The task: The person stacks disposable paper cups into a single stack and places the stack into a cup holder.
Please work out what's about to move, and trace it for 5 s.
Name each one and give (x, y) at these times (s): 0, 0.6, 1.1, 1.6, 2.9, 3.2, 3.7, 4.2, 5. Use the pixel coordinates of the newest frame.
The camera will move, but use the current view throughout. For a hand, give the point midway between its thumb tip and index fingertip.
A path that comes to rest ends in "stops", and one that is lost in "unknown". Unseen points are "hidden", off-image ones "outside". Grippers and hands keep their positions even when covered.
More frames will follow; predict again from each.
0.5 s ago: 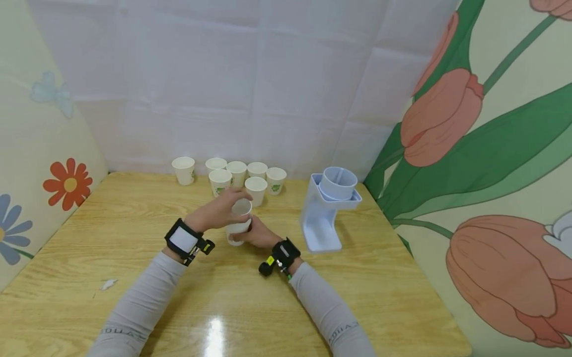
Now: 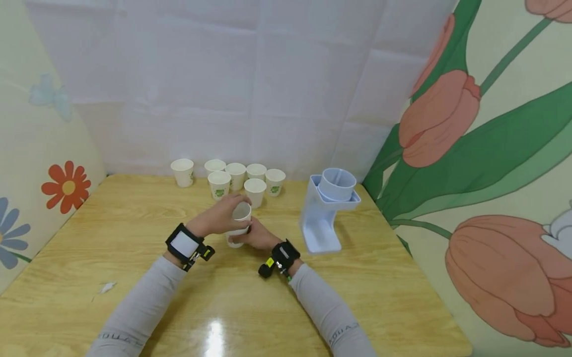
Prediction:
white paper cup with green logo: (183, 173) (183, 173) (183, 173) (187, 168) (178, 184) (179, 188) (184, 185) (202, 185) (224, 199)
left hand: (262, 214) (244, 197) (210, 182) (202, 167) (193, 179) (192, 182) (194, 176) (208, 174) (236, 185)

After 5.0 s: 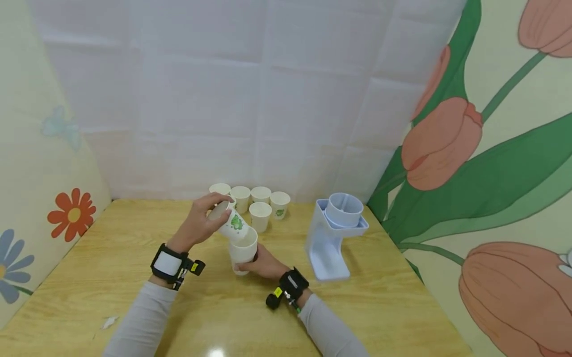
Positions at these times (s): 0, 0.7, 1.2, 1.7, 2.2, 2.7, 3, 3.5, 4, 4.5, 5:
white paper cup with green logo: (231, 223) (241, 230) (247, 238) (247, 237) (245, 234) hidden hidden hidden hidden hidden hidden
white paper cup with green logo: (229, 202) (229, 202) (229, 202) (229, 202) (229, 202) (229, 202) (229, 209) (230, 206) (229, 208) (223, 216) (215, 226)
left hand: (243, 208) (262, 218) (270, 232) (270, 231) (263, 225) (241, 207) (243, 203) (244, 201) (243, 203) (240, 211) (236, 217)

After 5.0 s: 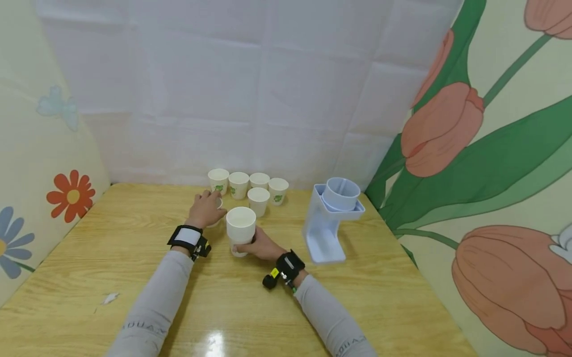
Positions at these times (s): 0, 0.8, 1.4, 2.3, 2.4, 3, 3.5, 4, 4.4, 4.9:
white paper cup with green logo: (214, 210) (207, 223) (217, 210) (233, 195) (235, 197) (237, 208) (245, 215) (245, 216) hidden hidden
left hand: (234, 203) (228, 214) (236, 199) (246, 184) (248, 185) (260, 198) (270, 213) (269, 216) (257, 197) (234, 185)

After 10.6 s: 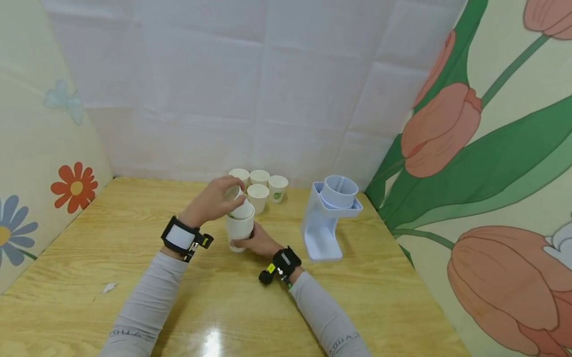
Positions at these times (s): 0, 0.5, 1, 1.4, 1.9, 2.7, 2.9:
white paper cup with green logo: (236, 201) (240, 203) (241, 204) (246, 211) hidden hidden hidden
left hand: (257, 196) (263, 196) (266, 201) (268, 213) (252, 197) (245, 172) (250, 172)

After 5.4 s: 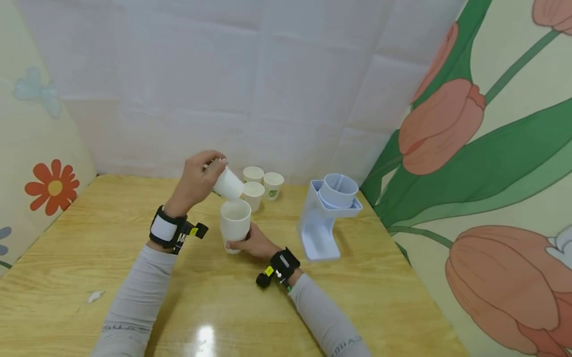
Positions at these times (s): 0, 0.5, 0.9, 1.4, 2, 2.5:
white paper cup with green logo: hidden (234, 197) (239, 202) (240, 214) hidden hidden

